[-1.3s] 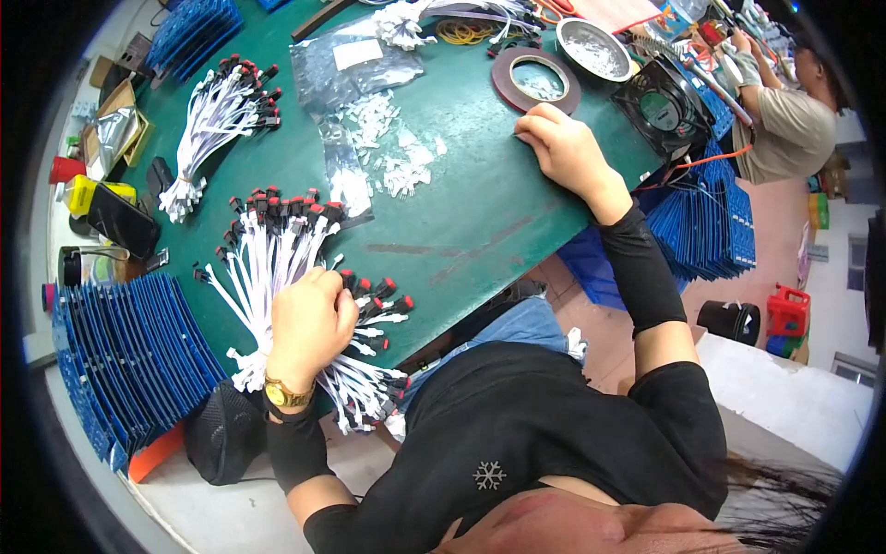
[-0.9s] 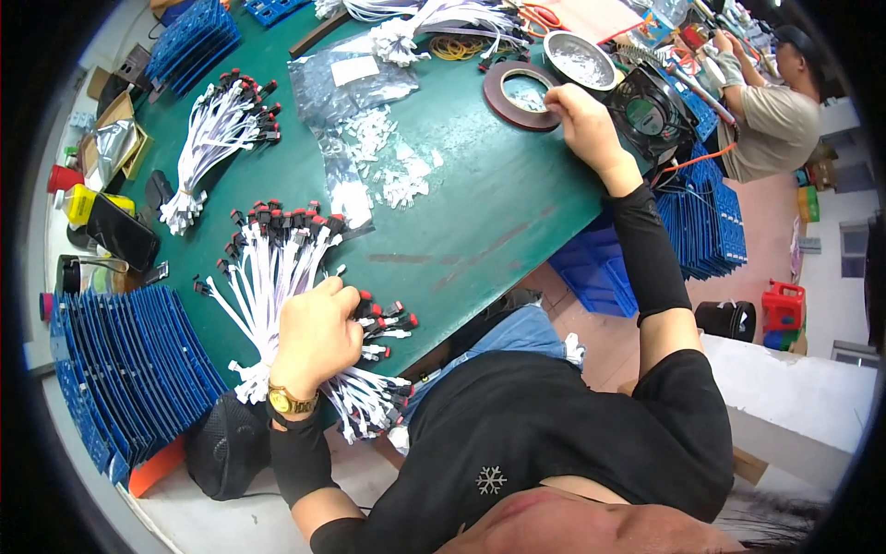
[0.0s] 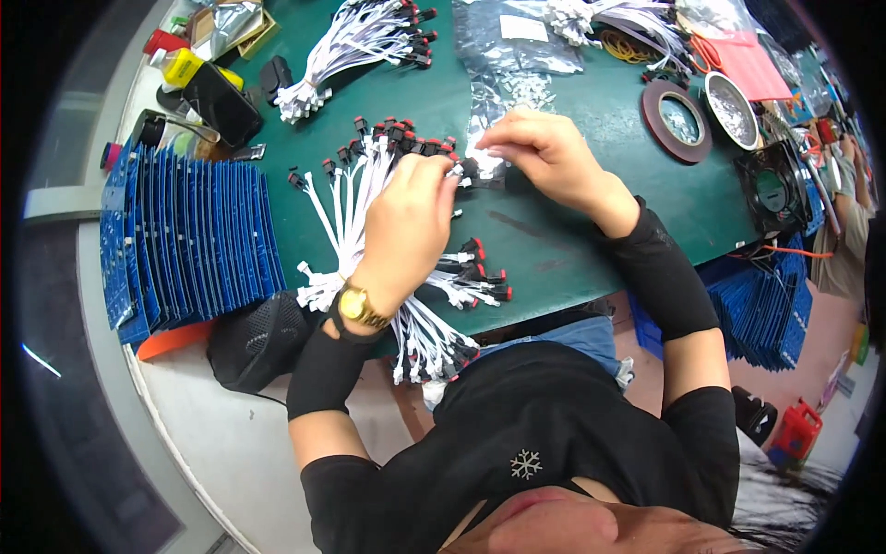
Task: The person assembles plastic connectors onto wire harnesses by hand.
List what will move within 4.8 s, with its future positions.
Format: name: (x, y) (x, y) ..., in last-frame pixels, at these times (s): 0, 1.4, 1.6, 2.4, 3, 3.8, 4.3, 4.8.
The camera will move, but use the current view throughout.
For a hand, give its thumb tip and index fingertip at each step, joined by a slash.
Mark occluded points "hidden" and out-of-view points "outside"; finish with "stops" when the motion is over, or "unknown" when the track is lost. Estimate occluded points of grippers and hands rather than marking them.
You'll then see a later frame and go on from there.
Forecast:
bundle of white wire harnesses with red-black switches: (381, 249) (378, 246) (374, 244) (387, 234) (389, 233) (387, 235) (381, 237) (376, 239)
small white plastic connector: (480, 150) (468, 171) (462, 180) (458, 197) stops
left hand: (451, 182)/(448, 168) (458, 195)/(458, 185) (459, 202)/(458, 190) (451, 206)/(452, 197) (447, 207)/(448, 201) (446, 210)/(449, 203) (452, 207)/(459, 200) (454, 207)/(461, 199)
right hand: (494, 150)/(484, 144) (484, 167)/(471, 159) (481, 172)/(468, 164) (474, 190)/(462, 184) (472, 190)/(464, 185) (468, 201)/(462, 190) (472, 200)/(461, 190) (480, 203)/(465, 188)

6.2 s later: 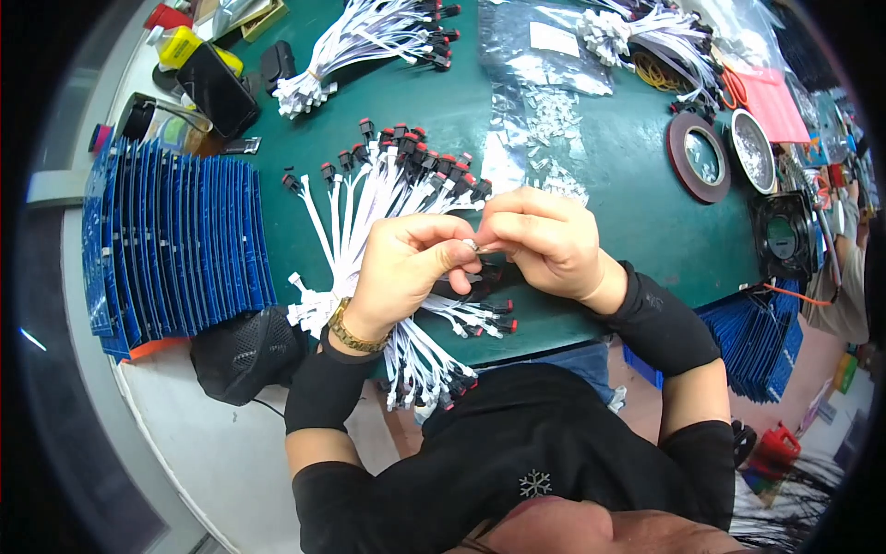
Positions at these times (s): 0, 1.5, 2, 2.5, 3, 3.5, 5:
small white plastic connector: hidden hidden hidden hidden hidden (554, 146) (461, 250)
left hand: (468, 244)/(476, 241) (432, 210)/(440, 211) (446, 247)/(448, 231) (431, 233)/(434, 229) (471, 287)/(469, 277) (465, 248)/(470, 235) (446, 266)/(454, 260)
right hand: (484, 243)/(484, 228) (491, 239)/(483, 231) (473, 307)/(462, 293) (420, 398)/(434, 388) (566, 163)/(567, 149) (568, 150)/(557, 139) (471, 252)/(473, 251)

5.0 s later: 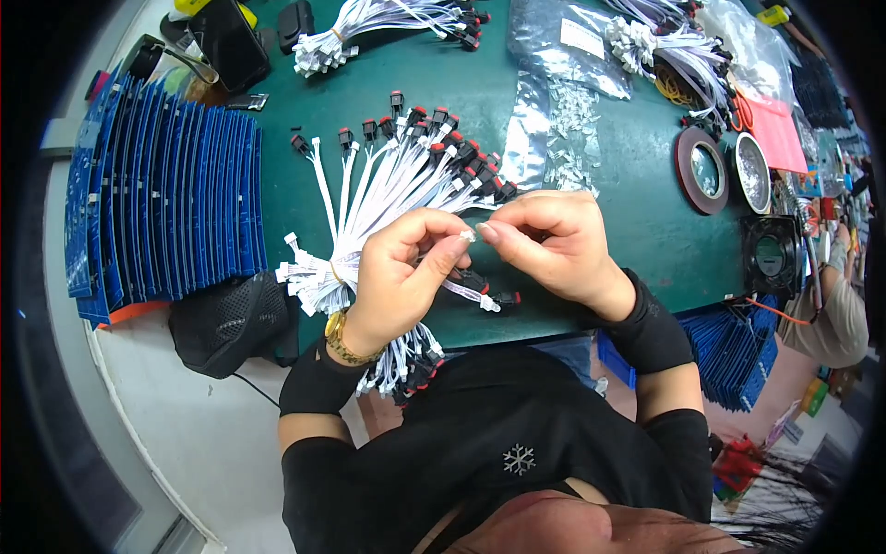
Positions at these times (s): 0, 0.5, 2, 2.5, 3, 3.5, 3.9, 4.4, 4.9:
small white plastic connector: (479, 229) (473, 233) (469, 234) (473, 231) (476, 251) (473, 237) (471, 241) (466, 243) (458, 236)
right hand: (489, 231)/(491, 230) (484, 235)/(488, 231) (478, 235)/(474, 228) (485, 237)/(485, 231) (485, 253)/(490, 253) (478, 237)/(487, 244) (477, 242)/(488, 248) (471, 243)/(481, 254) (466, 236)/(477, 240)

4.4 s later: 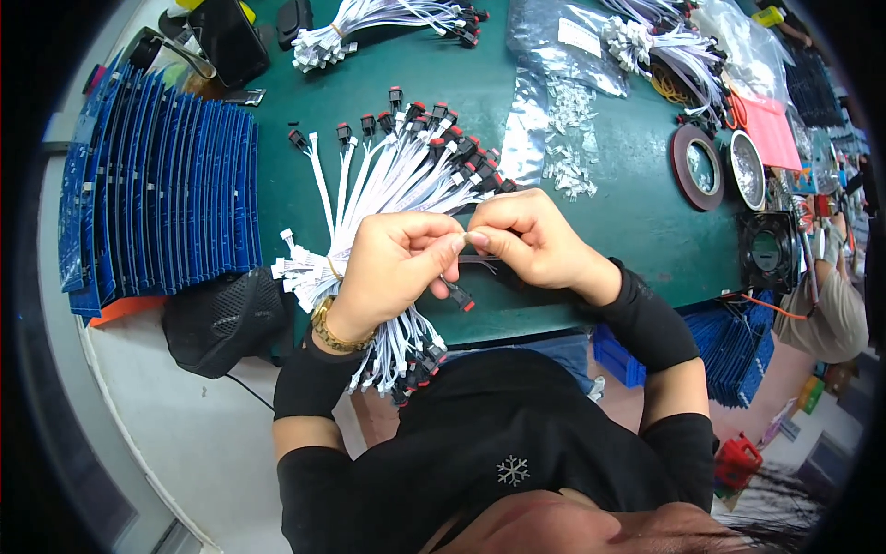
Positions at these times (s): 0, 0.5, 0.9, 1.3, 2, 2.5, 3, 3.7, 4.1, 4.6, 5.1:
bundle of white wire harnesses with red-black switches: (371, 238) (377, 232) (374, 234) (373, 236) (374, 237) (380, 244) (397, 259) (380, 246) (371, 249) (371, 243) (376, 242)
small white plastic connector: hidden hidden hidden hidden hidden hidden hidden (535, 139) (460, 218) stops
left hand: (460, 237)/(468, 240) (451, 231)/(460, 229) (453, 228)/(462, 224) (461, 235)/(468, 236) (456, 226)/(466, 226) (449, 193)/(449, 175) (463, 227)/(465, 220) (460, 232)/(468, 220) (448, 232)/(452, 220) stops
right hand: (471, 237)/(480, 249) (465, 230)/(476, 235) (468, 236)/(483, 239) (478, 244)/(490, 245) (474, 229)/(485, 228) (434, 335)/(432, 319) (483, 330)/(465, 308) (545, 145)/(537, 133) (477, 213)/(461, 201) (476, 213)/(470, 203) (474, 217)/(471, 209)

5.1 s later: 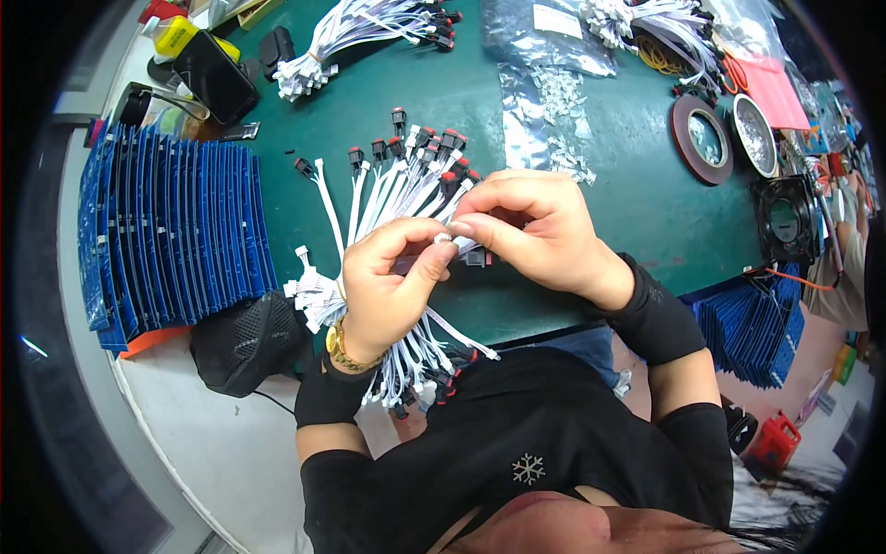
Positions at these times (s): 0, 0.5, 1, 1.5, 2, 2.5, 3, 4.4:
bundle of white wire harnesses with red-black switches: (375, 259) (377, 261) (376, 260) (378, 260) (377, 264) (385, 267) (383, 268) (391, 273)
left hand: (448, 247)/(448, 233) (449, 250)/(450, 239) (448, 249)/(459, 242) (442, 235)/(448, 225) (455, 238)/(458, 226) (455, 246)/(458, 242) (473, 240)/(468, 218) (459, 298)/(452, 289)
right hand: (464, 224)/(461, 216) (461, 234)/(460, 225) (464, 240)/(456, 233) (452, 231)/(448, 223) (475, 191)/(459, 188) (510, 251)/(492, 227) (512, 243)/(496, 233) (504, 280)/(498, 244)

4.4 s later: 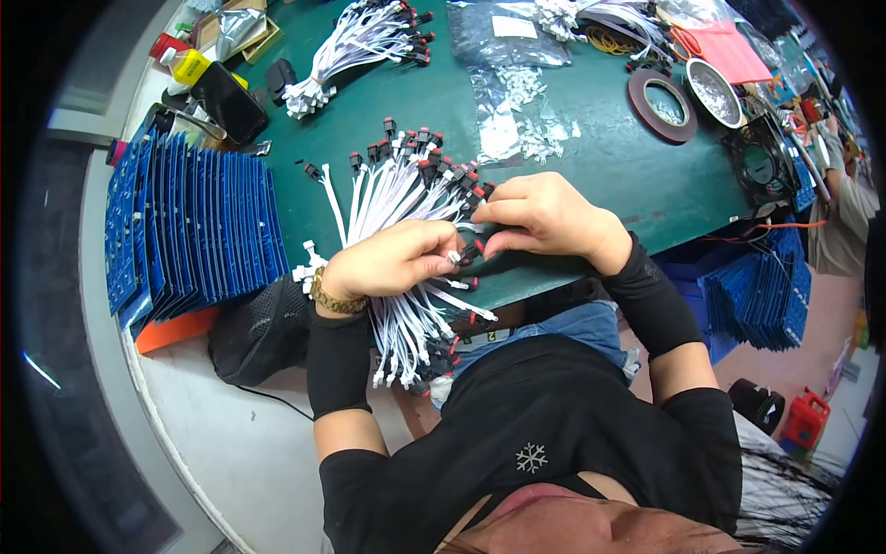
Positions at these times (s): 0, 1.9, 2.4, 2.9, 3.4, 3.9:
bundle of white wire harnesses with red-black switches: (390, 252) (384, 240) (371, 238) stops
small white plastic connector: hidden (519, 168) (454, 204) (453, 206) (453, 208) (452, 214)
left hand: (453, 270)/(446, 262) (468, 225)/(474, 216) (454, 221)/(454, 206) (456, 226)/(456, 213) stops
right hand: (492, 249)/(482, 216) (532, 167)/(520, 158) (465, 204)/(462, 194) (463, 204)/(466, 199) (463, 208)/(466, 200) (463, 215)/(467, 205)

